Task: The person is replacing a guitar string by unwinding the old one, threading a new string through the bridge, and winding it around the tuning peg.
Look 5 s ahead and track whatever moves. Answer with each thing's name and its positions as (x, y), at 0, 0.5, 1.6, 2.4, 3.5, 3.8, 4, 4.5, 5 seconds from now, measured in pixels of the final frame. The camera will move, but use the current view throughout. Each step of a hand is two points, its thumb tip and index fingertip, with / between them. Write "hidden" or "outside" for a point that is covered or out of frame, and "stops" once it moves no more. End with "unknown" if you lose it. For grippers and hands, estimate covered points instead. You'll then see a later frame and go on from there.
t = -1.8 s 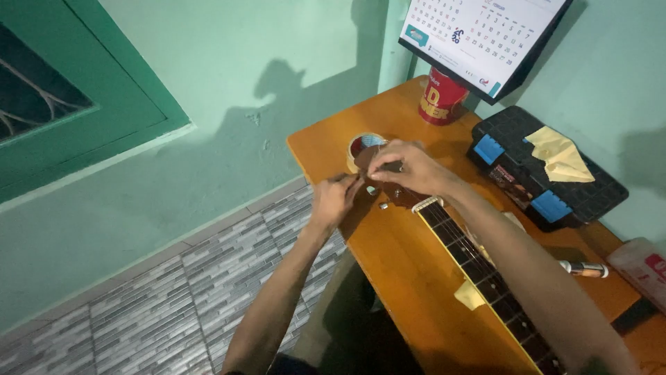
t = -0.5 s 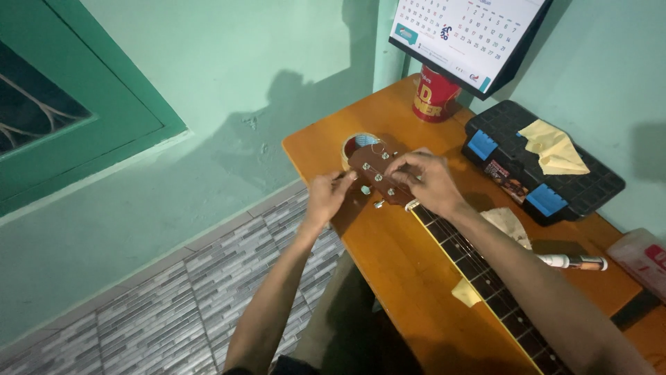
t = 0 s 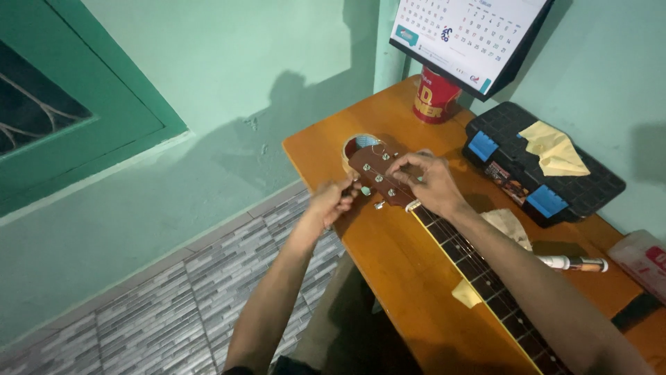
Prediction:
thin steel guitar string: (389, 175) (389, 174) (385, 174) (387, 173) (364, 152) (366, 165) (367, 164) (380, 155) (377, 157)
left hand: (350, 178)/(355, 184) (348, 180)/(356, 182) (353, 177)/(354, 190) (356, 175)/(354, 194) (362, 162)/(361, 144) (359, 168)/(362, 149) (359, 166)/(368, 154) (356, 155)/(359, 146) (358, 162)/(362, 156)
right hand: (393, 178)/(391, 173) (394, 177)/(391, 172) (391, 172)/(394, 169) (391, 169)/(393, 167) (364, 149)/(367, 146) (366, 173)/(369, 167) (372, 172)/(374, 169) (396, 154)/(393, 150) (386, 158)/(390, 158)

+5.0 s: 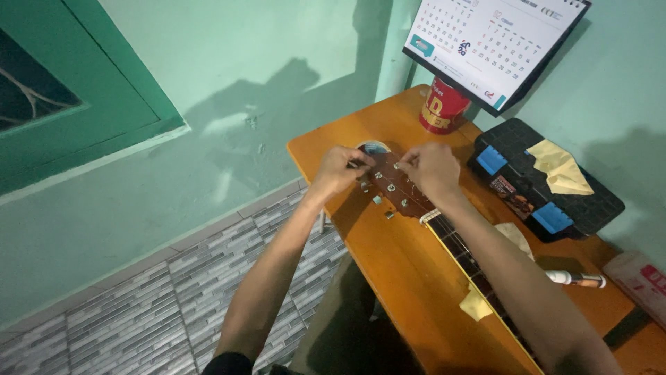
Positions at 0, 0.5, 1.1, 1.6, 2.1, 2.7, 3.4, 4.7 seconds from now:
thin steel guitar string: (389, 165) (390, 164) (367, 156) (367, 154) (382, 163) stops
left hand: (370, 169)/(374, 163) (365, 166)/(368, 160) (373, 149)/(371, 145) (374, 164)/(389, 154) (380, 175)/(383, 160) (376, 175)/(378, 164) (380, 173)/(381, 155) (379, 174)/(382, 153)
right hand: (399, 166)/(402, 167) (408, 162)/(404, 163) (369, 161)/(374, 166) (371, 173)/(367, 180) (385, 168)/(391, 158) (395, 171)/(388, 168) (389, 171)/(384, 162) (393, 164)/(387, 159)

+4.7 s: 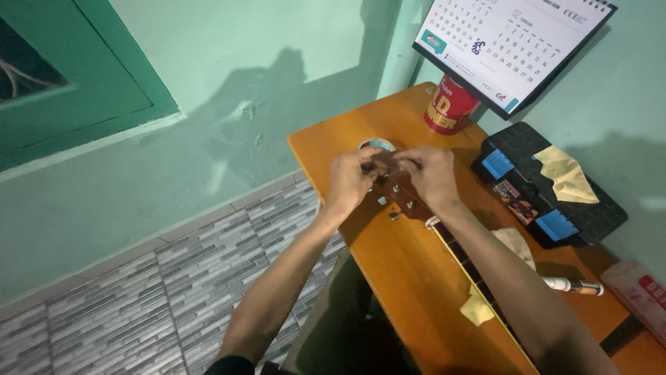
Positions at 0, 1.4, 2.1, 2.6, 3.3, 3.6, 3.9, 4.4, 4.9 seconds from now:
left hand: (384, 174)/(388, 152) (383, 175)/(373, 172) (378, 178)/(373, 175) (386, 170)/(385, 152) (382, 163)/(382, 163) (380, 163)/(384, 161) (376, 166)/(383, 165) (382, 183)/(382, 177) (386, 173)/(390, 166)
right hand: (398, 164)/(393, 159) (403, 169)/(395, 151) (392, 170)/(385, 147) (394, 168)/(387, 140) (395, 167)/(393, 151) (395, 168)/(393, 154) (392, 171)/(390, 156) (393, 168)/(390, 159) (395, 168)/(395, 158)

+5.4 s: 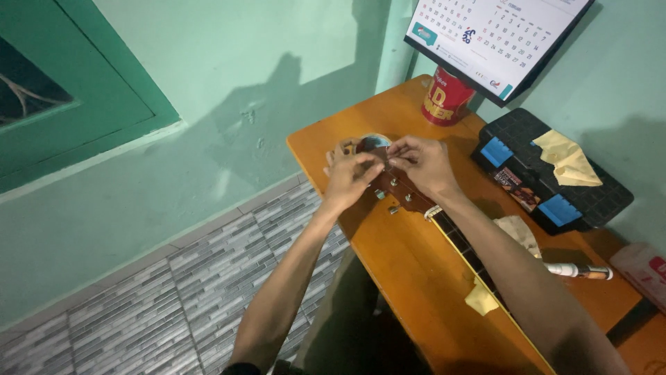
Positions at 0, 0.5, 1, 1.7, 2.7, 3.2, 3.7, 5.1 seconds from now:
left hand: (382, 165)/(382, 156) (370, 172)/(370, 164) (363, 193)/(366, 178) (491, 282)/(510, 284) outside (488, 283)/(502, 281) (511, 350)/(529, 316) outside
right hand: (389, 163)/(388, 151) (401, 159)/(399, 153) (467, 248)/(467, 224) outside outside (544, 342)/(544, 333) outside/(551, 357) outside

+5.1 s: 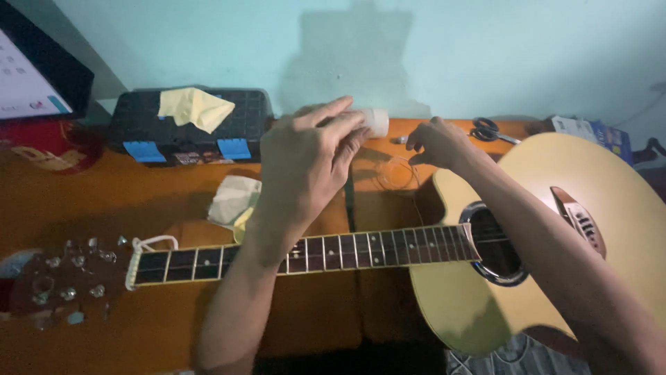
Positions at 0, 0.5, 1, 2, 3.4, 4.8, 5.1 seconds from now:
coiled bronze guitar string: (395, 174) (395, 174) (395, 156) (387, 181) (410, 120) (418, 153) (426, 154)
left hand: (369, 135)/(362, 120) (347, 128)/(338, 115) (365, 146)/(351, 109) (390, 194)/(377, 215) (375, 128)/(398, 139) (396, 182)/(407, 177) (406, 176)/(414, 165)
right hand: (411, 162)/(408, 148) (404, 148)/(397, 146) (424, 128)/(415, 129) (396, 129)/(396, 133) (450, 138)/(430, 135) (420, 160)/(414, 158) (421, 153)/(418, 156)

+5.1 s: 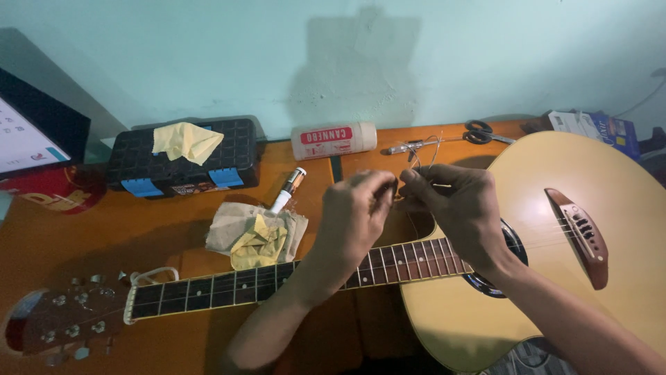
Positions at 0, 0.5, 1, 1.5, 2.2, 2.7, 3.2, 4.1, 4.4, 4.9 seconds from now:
coiled bronze guitar string: (404, 172) (400, 175) (398, 178) (373, 176) (389, 192) (382, 196) (391, 204) (351, 187) (366, 183) (384, 194)
left hand: (390, 193)/(396, 182) (369, 162)/(385, 156) (402, 173)/(416, 164) (405, 180)/(403, 160) (428, 190)/(437, 180) (408, 211)/(417, 202) (400, 195)/(411, 186) (370, 174)/(375, 200) (370, 169)/(386, 163) (399, 199)/(411, 172)
right hand: (398, 171)/(397, 174) (396, 195)/(386, 185) (400, 201)/(395, 214) (403, 208)/(397, 226) (398, 214)/(398, 235) (426, 184)/(403, 165) (429, 161)/(423, 158) (399, 147)/(393, 142) (384, 165)/(383, 151) (407, 155)/(398, 146)

